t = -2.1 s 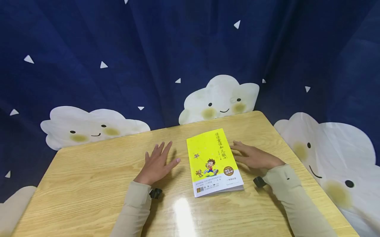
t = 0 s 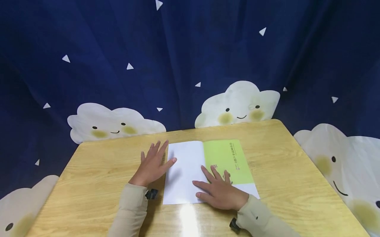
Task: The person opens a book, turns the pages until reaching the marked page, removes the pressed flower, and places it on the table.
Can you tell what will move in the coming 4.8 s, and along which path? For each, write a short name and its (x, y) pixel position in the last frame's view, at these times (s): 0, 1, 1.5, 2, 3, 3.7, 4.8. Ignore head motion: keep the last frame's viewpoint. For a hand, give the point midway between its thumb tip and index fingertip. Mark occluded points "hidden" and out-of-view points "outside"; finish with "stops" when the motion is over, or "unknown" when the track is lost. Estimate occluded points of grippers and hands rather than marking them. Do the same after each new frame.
right hand: (197, 187) (200, 185) (214, 159) (228, 151) (234, 154) (234, 157) (236, 145)

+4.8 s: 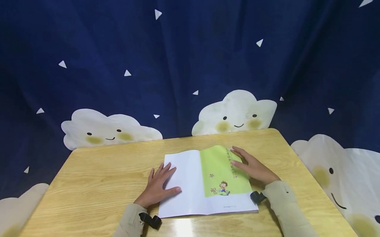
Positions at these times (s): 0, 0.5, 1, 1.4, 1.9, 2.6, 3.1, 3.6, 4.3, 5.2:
right hand: (233, 154) (239, 149) (241, 149) (229, 160) (207, 178) (198, 185) (194, 188) unknown

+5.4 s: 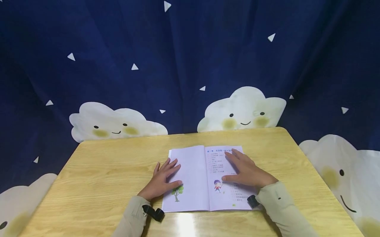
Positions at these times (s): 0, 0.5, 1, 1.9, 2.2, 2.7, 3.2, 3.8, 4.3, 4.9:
right hand: (225, 165) (232, 163) (232, 164) (234, 164) (232, 163) (234, 155) (242, 147) (241, 148) (227, 163) (207, 182)

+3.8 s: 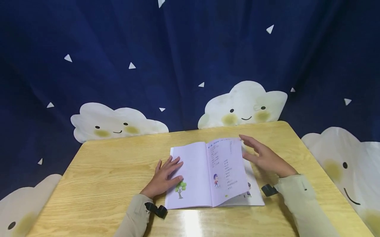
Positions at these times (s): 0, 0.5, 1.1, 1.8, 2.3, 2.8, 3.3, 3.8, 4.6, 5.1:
left hand: (184, 170) (184, 170) (182, 166) (171, 158) (171, 155) (181, 163) (187, 172) stops
right hand: (242, 144) (227, 160) (207, 179) (199, 185) (198, 186) (197, 188) (197, 187) (204, 175) (231, 159) (231, 158)

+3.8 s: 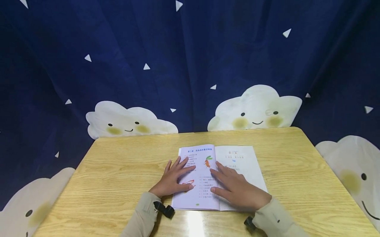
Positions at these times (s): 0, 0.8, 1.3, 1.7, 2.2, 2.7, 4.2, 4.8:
right hand: (213, 178) (241, 163) (240, 162) (240, 162) (240, 164) (242, 163) (242, 156) (254, 140)

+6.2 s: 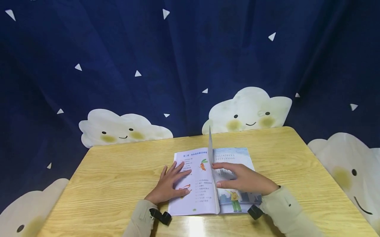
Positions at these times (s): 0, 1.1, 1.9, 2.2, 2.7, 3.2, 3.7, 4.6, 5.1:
left hand: (191, 180) (178, 163) (177, 162) (185, 169) (190, 178) unknown
right hand: (216, 174) (203, 188) (200, 191) (199, 192) (199, 191) (224, 169) unknown

